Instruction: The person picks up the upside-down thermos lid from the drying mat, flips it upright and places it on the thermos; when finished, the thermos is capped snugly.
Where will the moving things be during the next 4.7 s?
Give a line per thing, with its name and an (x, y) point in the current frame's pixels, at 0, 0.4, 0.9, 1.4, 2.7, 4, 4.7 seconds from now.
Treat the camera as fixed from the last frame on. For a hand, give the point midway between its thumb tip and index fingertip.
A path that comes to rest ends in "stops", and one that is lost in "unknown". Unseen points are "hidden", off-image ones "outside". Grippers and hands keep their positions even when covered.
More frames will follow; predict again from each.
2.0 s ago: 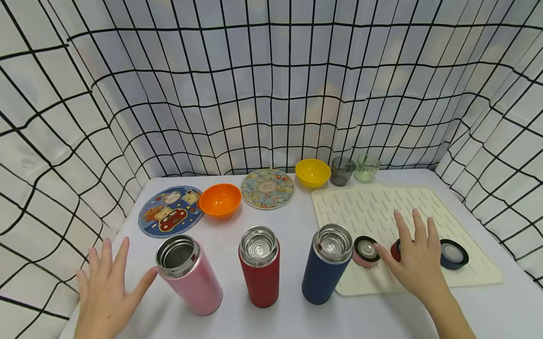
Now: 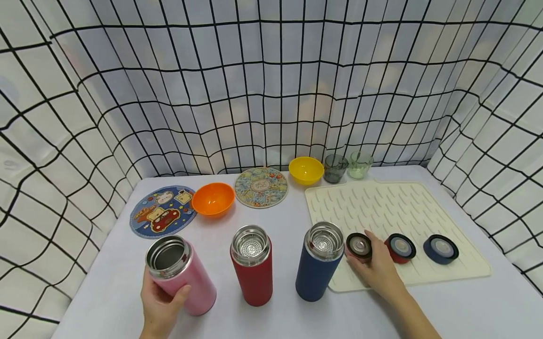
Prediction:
pink thermos lid: (359, 247) (362, 243) (373, 238) (392, 236) (300, 269) (173, 263) (171, 249)
right hand: (346, 244) (350, 240) (359, 236) (383, 232) (291, 270) (152, 277) (152, 258)

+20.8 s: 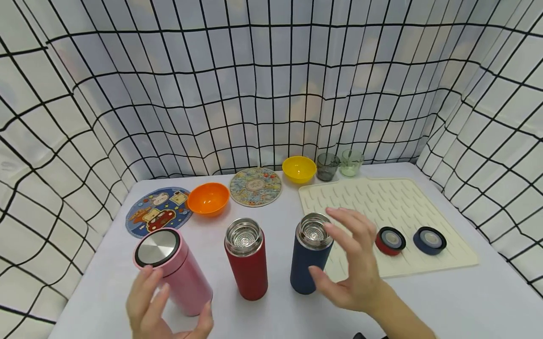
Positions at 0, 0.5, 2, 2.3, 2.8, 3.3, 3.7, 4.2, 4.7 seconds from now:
red thermos lid: (390, 240) (390, 240) (391, 242) (400, 239) (405, 242) (395, 244) (402, 245) (382, 256) (328, 270)
right hand: (307, 245) (379, 236) (382, 239) (388, 238) (390, 238) (381, 241) (389, 233) (369, 250) (310, 266)

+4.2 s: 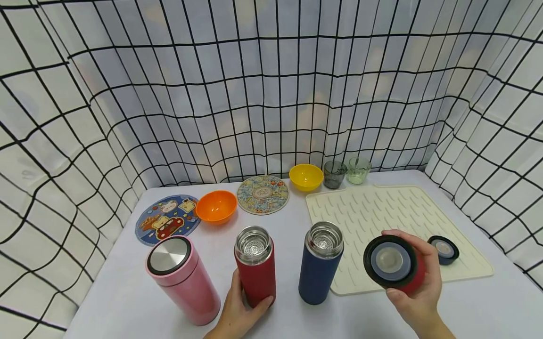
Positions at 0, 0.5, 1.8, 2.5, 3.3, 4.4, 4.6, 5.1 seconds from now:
red thermos lid: (394, 263) (340, 277) (255, 235) stops
right hand: (380, 256) (322, 272) (242, 230) (241, 233) (240, 236) (249, 229) (247, 231) (244, 233)

